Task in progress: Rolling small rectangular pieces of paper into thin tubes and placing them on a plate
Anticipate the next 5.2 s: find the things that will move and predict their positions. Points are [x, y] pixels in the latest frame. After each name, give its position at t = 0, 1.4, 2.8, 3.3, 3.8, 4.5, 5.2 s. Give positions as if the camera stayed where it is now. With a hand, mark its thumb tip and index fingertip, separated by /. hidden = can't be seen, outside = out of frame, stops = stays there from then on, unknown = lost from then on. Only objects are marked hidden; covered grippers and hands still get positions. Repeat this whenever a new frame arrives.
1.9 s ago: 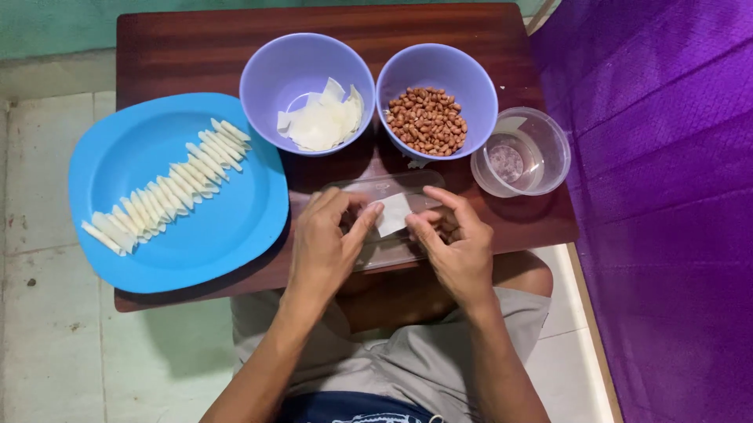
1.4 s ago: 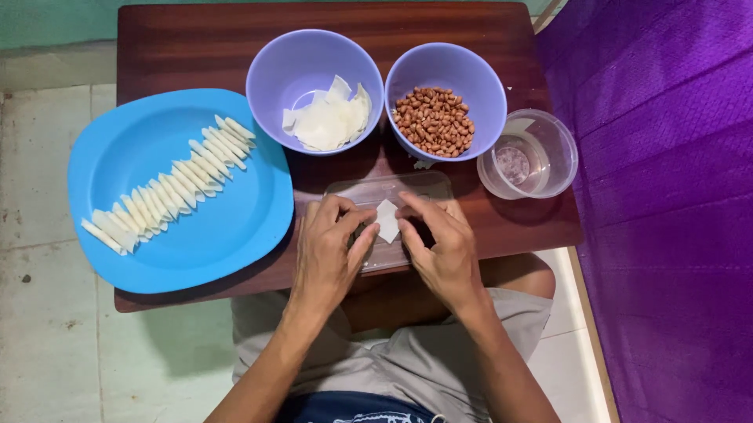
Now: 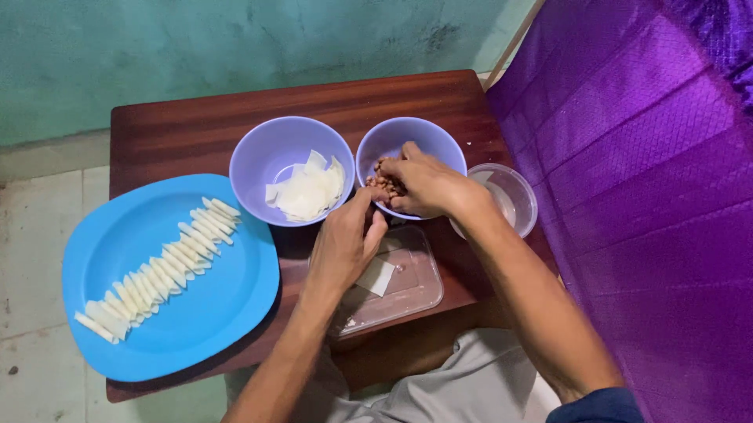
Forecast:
small white paper-like wrapper: [376, 277] [376, 277] [376, 272] [377, 272] [379, 273] [375, 272] [382, 298]
left hand: [378, 215]/[387, 200] [383, 218]/[389, 189] [374, 294]/[376, 290] [377, 295]/[375, 292] [375, 293]/[375, 288] [373, 295]/[373, 285] [381, 297]/[382, 291]
right hand: [393, 205]/[379, 178] [424, 184]/[411, 180] [384, 290]/[378, 291] [385, 286]/[382, 283] [390, 295]/[380, 294] [387, 283]/[384, 282] [392, 291]/[386, 292]

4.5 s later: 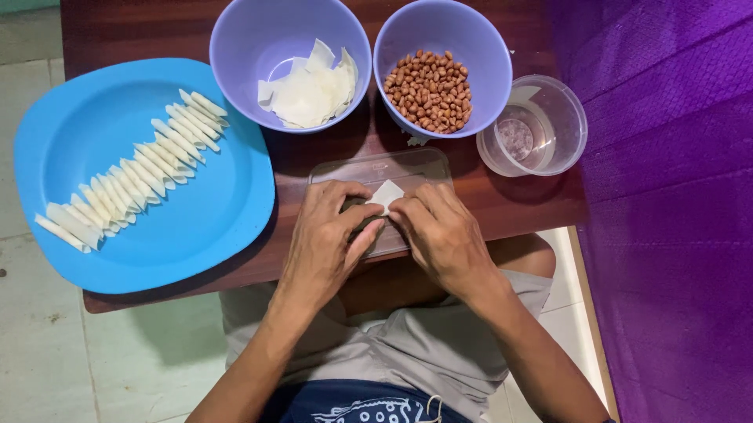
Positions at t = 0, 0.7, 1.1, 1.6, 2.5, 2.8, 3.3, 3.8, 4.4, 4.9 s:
small white paper-like wrapper: [386, 197] [393, 226] [389, 228] [388, 231] [387, 235] [389, 235] [399, 224] [398, 224] [399, 224] [387, 208]
left hand: [381, 223]/[382, 212] [392, 225]/[394, 218] [393, 232]/[393, 209] [400, 239]/[398, 211] [398, 239]/[397, 231] [404, 241]/[403, 233] [396, 225]/[398, 206] [397, 232]/[393, 207] [399, 226]/[387, 213] [379, 220]/[359, 170]
right hand: [398, 212]/[394, 210] [404, 221]/[397, 221] [404, 234]/[392, 233] [407, 243]/[385, 239] [401, 237]/[386, 235] [401, 240]/[394, 233] [408, 226]/[403, 223] [403, 235]/[389, 236] [401, 225]/[384, 208] [402, 212]/[407, 183]

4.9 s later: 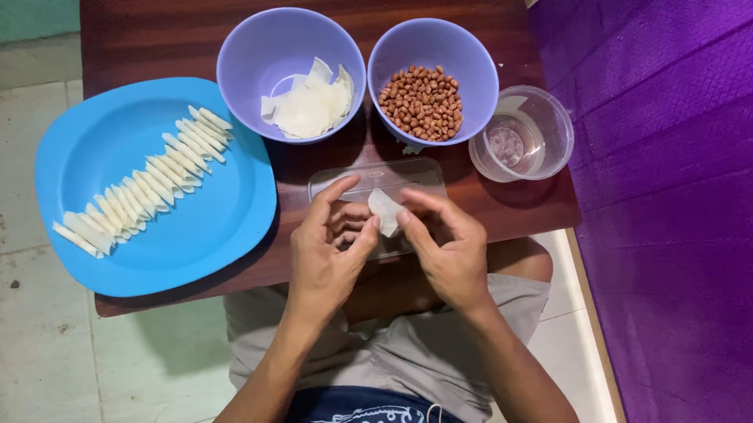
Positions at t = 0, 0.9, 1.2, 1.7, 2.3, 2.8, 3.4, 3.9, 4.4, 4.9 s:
small white paper-like wrapper: [385, 211] [373, 213] [381, 201] [379, 201] stops
left hand: [377, 223]/[357, 176] [380, 231]/[375, 232] [381, 228]/[381, 229] [382, 228]/[377, 228] [378, 225]/[373, 216] stops
right hand: [399, 215]/[403, 188] [383, 214]/[380, 208] [394, 219]/[389, 217] [390, 221]/[387, 219] [389, 224]/[384, 219] [389, 220]/[385, 214] [389, 223]/[388, 220] [391, 230]/[384, 224] [386, 218]/[383, 214] [386, 216]/[384, 214]

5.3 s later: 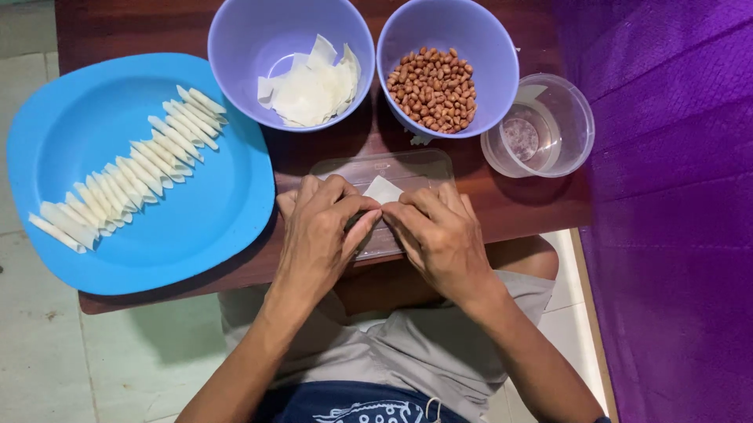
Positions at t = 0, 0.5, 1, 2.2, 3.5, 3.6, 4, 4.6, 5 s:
small white paper-like wrapper: [382, 192] [380, 192] [382, 207] [393, 219] [394, 220] [395, 221] [386, 243] [408, 234] [408, 229]
left hand: [380, 216]/[378, 214] [379, 215]/[377, 213] [397, 223]/[393, 211] [400, 224]/[383, 218] [398, 227]/[397, 219] [397, 228]/[397, 220] [390, 242]/[386, 237] [405, 245]/[396, 243] [404, 241]/[396, 238]
right hand: [391, 216]/[386, 213] [392, 216]/[384, 211] [400, 206]/[396, 203] [410, 227]/[405, 216] [409, 230]/[405, 220] [410, 231]/[405, 221] [399, 246]/[393, 238] [414, 238]/[408, 236] [413, 235]/[412, 236]

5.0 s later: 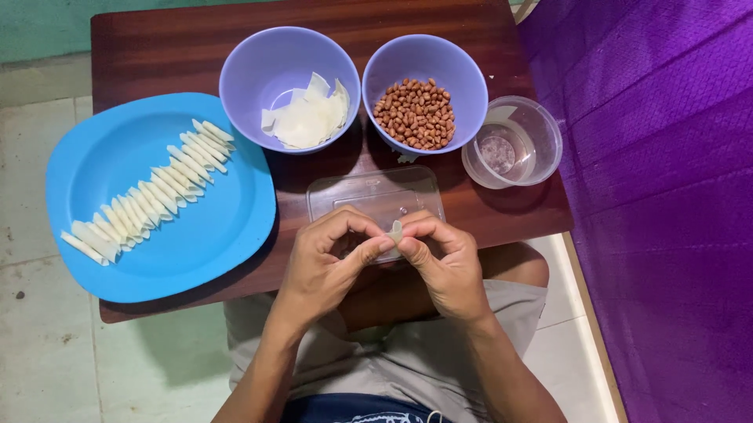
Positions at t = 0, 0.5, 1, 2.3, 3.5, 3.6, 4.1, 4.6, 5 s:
small white paper-like wrapper: [395, 233] [392, 230] [381, 213] [405, 205] [470, 188] [471, 189] [478, 203] [480, 207] [471, 205]
left hand: [390, 242]/[384, 240] [394, 236]/[382, 231] [387, 224]/[385, 224] [409, 215]/[407, 201] [470, 189]/[451, 170] [472, 190]/[450, 168] [477, 207]/[453, 178] stops
right hand: [401, 239]/[401, 241] [402, 239]/[386, 241] [397, 246]/[384, 208] [421, 214]/[411, 209] [535, 177]/[511, 168] [503, 191]/[499, 183] [496, 204]/[497, 202] [496, 201]/[495, 212] [517, 205]/[506, 196]

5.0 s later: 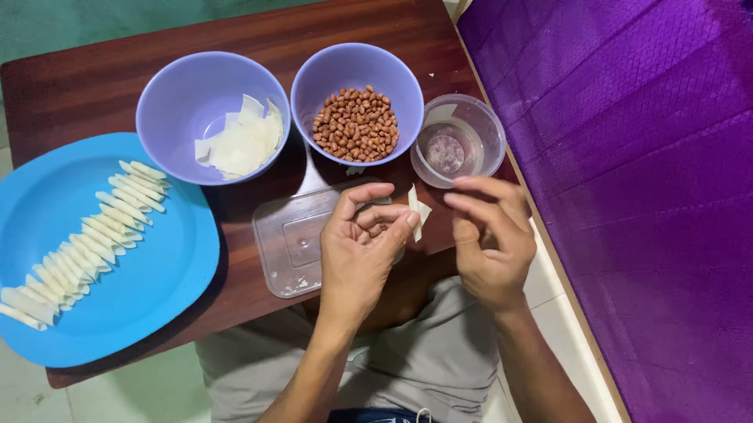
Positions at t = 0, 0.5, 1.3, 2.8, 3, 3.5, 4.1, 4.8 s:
small white paper-like wrapper: [416, 213] [412, 218] [402, 218] [384, 248] [379, 248] [326, 253] [294, 261] [292, 289]
left hand: [417, 217]/[392, 189] [417, 225]/[392, 194] [412, 226]/[382, 195] [394, 258]/[392, 244] [389, 253]/[386, 241] [328, 266]/[321, 241] [281, 279]/[268, 264] [293, 285]/[291, 278]
right hand: [457, 209]/[445, 202] [423, 214]/[423, 209] [424, 232]/[409, 218] [388, 260]/[388, 254] [387, 258]/[389, 250] [342, 261]/[345, 252] [312, 267]/[312, 251] [297, 292]/[290, 286]

